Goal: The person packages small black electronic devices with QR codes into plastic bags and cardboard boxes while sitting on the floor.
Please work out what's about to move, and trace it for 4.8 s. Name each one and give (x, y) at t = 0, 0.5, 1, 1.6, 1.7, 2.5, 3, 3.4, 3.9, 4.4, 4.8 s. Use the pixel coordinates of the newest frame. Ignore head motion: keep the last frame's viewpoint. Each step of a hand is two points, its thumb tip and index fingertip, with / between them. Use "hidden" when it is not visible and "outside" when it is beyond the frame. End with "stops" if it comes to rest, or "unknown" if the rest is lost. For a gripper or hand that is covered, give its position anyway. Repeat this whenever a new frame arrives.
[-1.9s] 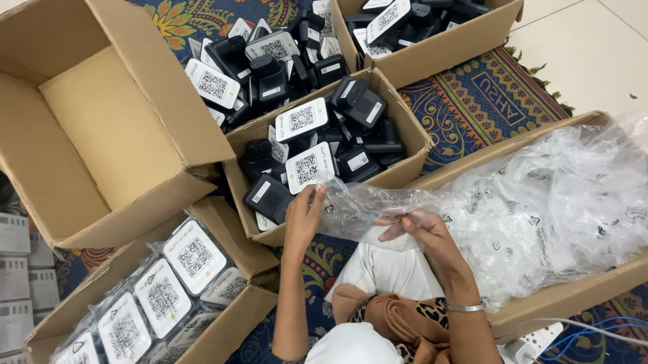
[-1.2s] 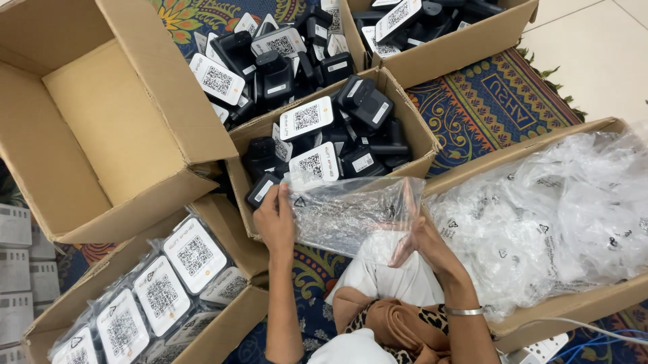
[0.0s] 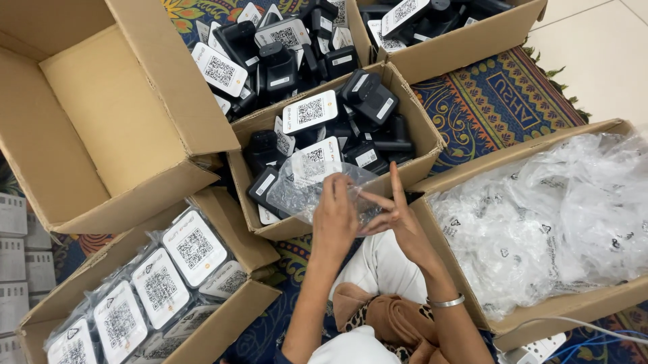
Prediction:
clear plastic bag: (319, 185) (282, 173) (295, 186) (315, 185) (324, 180) (336, 173) (355, 169) (339, 158) (332, 164) (329, 155) (334, 138)
black device with white QR face: (317, 161) (323, 158) (336, 168) (417, 158) (429, 170) (403, 191) (354, 169) (329, 165) (332, 173) (335, 165) (342, 156)
left hand: (347, 201)/(349, 180) (272, 199)/(285, 192) (275, 197)/(276, 174) (305, 190)/(315, 154) (310, 182)/(321, 146) (359, 167)/(381, 140) (395, 201)/(416, 164) (363, 169)/(372, 124) (292, 130)/(315, 110) (283, 117)/(286, 118) (295, 123)/(287, 122)
right hand: (399, 214)/(399, 165) (307, 172)/(305, 146) (305, 180)/(307, 157) (442, 168)/(437, 166) (455, 187)/(445, 186) (437, 203)/(423, 198) (387, 182)/(383, 174) (360, 150)/(359, 149) (327, 133)/(329, 131) (334, 125)/(334, 123) (351, 118)/(354, 107)

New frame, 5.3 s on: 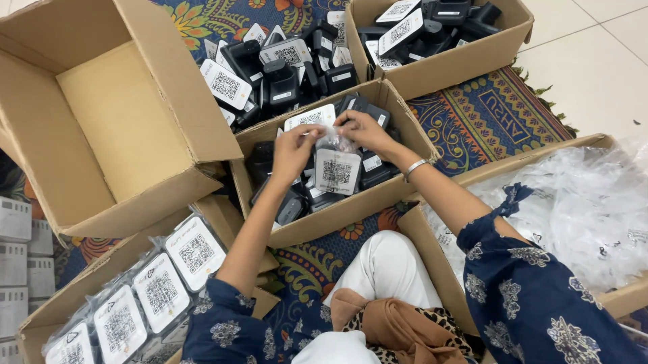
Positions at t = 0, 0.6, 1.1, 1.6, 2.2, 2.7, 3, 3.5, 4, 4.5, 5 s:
clear plastic bag: (336, 164) (353, 168) (314, 174) (151, 231) (152, 216) (155, 213) (159, 213) (181, 201) (178, 214) stops
black device with white QR face: (336, 172) (355, 170) (314, 175) (151, 231) (152, 216) (155, 213) (159, 213) (181, 201) (178, 214) stops
left hand: (315, 130)/(320, 129) (356, 166)/(356, 146) (308, 174)/(292, 168) (158, 245)/(171, 238) (166, 229)/(190, 222) (188, 224)/(208, 237) (194, 222)/(209, 240) (212, 216)/(219, 238) (363, 159)/(356, 167) (509, 194)/(505, 187) (395, 193)/(385, 164)
right hand: (339, 130)/(336, 126) (363, 144)/(363, 144) (318, 137)/(313, 143) (189, 236)/(195, 188) (176, 206)/(168, 183) (187, 206)/(169, 188) (197, 207)/(169, 192) (207, 210)/(187, 187) (398, 164)/(400, 156) (555, 175)/(592, 174) (411, 199)/(409, 195)

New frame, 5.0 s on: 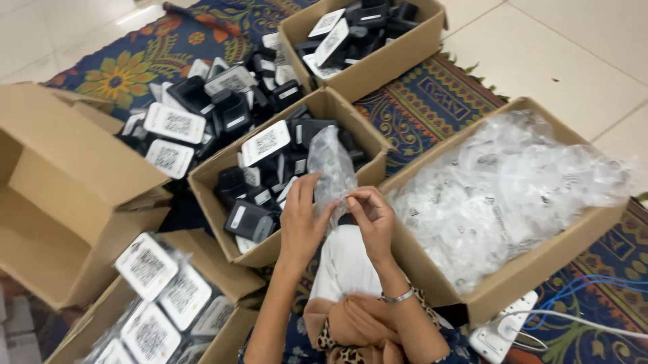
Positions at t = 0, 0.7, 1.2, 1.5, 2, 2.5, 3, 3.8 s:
clear plastic bag: (331, 170) (261, 189) (289, 207) (305, 241) (282, 237) (245, 229) (221, 228) (173, 247)
left hand: (331, 198)/(317, 174) (309, 222)/(313, 206) (347, 260)/(347, 242) (266, 211)/(251, 196) (229, 213)/(237, 216) (216, 208)/(170, 200) (194, 248)/(190, 243) (128, 238)/(116, 243)
right hand: (351, 200)/(349, 196) (296, 230)/(289, 205) (336, 189)/(300, 177) (327, 229)/(286, 206) (305, 265)/(285, 198) (292, 255)/(293, 190) (267, 214)/(257, 215) (235, 197)/(242, 197)

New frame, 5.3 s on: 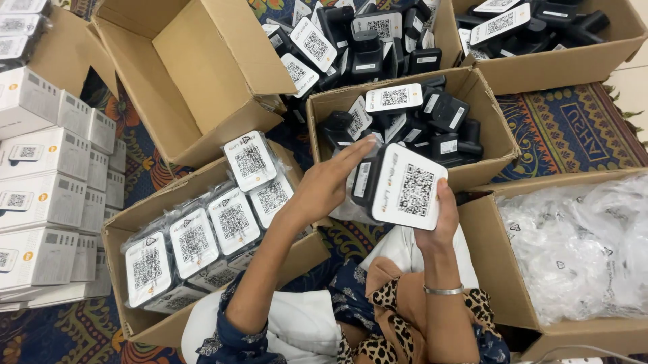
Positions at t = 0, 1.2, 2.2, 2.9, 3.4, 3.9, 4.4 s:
clear plastic bag: (356, 187) (351, 176) (327, 161) (329, 172) (340, 179) (335, 179) (228, 166)
black device with white QR face: (407, 187) (333, 183) (325, 182) (327, 189) (336, 187) (332, 180) (222, 167)
left hand: (335, 179)/(373, 138) (370, 196)/(397, 149) (295, 148)/(290, 142) (302, 141)/(299, 140) (348, 181)/(338, 151) (328, 166)/(314, 158) (226, 186)/(230, 180)
right hand: (447, 182)/(426, 169) (364, 189)/(361, 180) (336, 159)/(344, 152) (359, 146)/(357, 147) (347, 153)/(348, 135) (356, 143)/(364, 137) (240, 182)/(250, 151)

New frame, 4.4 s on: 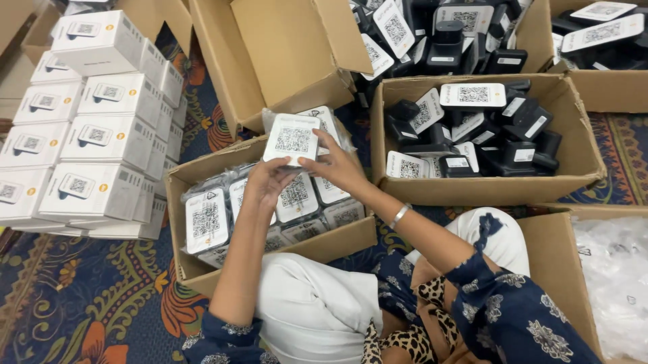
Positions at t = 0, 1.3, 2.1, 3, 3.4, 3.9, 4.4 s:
clear plastic bag: (293, 141) (284, 142) (271, 151) stops
black device with white QR face: (293, 141) (284, 142) (271, 151) stops
clear plastic bag: hidden hidden (567, 252) (447, 178) (441, 179) (440, 181) (445, 182)
left hand: (285, 160)/(288, 154) (290, 169)/(282, 157) (586, 227)/(601, 208) (428, 179)/(427, 160) (396, 166)/(401, 148) (400, 165)/(396, 148) (409, 149)/(391, 130)
right hand: (306, 158)/(316, 130) (303, 174)/(301, 159) (584, 231)/(593, 223) (485, 188)/(490, 180) (516, 186)/(533, 177) (509, 194)/(478, 180) (487, 194)/(477, 164)

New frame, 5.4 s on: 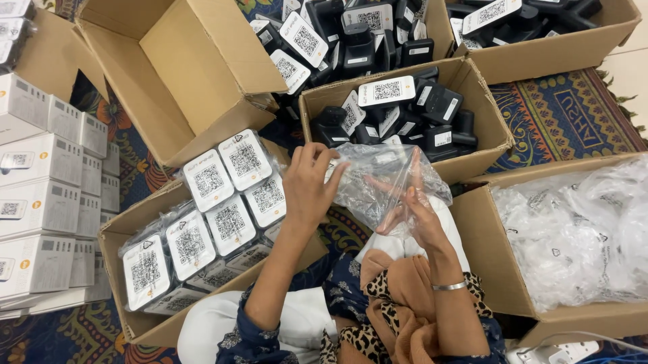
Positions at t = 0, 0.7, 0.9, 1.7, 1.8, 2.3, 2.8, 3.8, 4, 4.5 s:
clear plastic bag: (383, 182) (365, 182) (358, 174) (315, 169) (314, 169) (317, 161) (318, 164) (308, 171) (310, 171) (338, 175)
black device with white QR face: (387, 90) (387, 90) (387, 90) (387, 90) (387, 90) (390, 91) (390, 93) (375, 191) (378, 194) (354, 179)
left hand: (346, 163)/(334, 157) (315, 146)/(297, 151) (304, 145)/(295, 156) (359, 203)/(355, 160) (352, 201)/(355, 167) (330, 178)/(340, 160) (325, 176)/(336, 160) (326, 179)/(346, 154) (335, 186)/(353, 157) (379, 217)/(403, 185)
right hand: (415, 186)/(420, 149) (405, 191)/(409, 149) (396, 194)/(411, 149) (378, 190)/(378, 165) (378, 189)/(378, 165) (405, 92)/(420, 88) (407, 85)/(413, 96) (406, 198)/(394, 188) (408, 199)/(397, 191) (387, 191)/(380, 189)

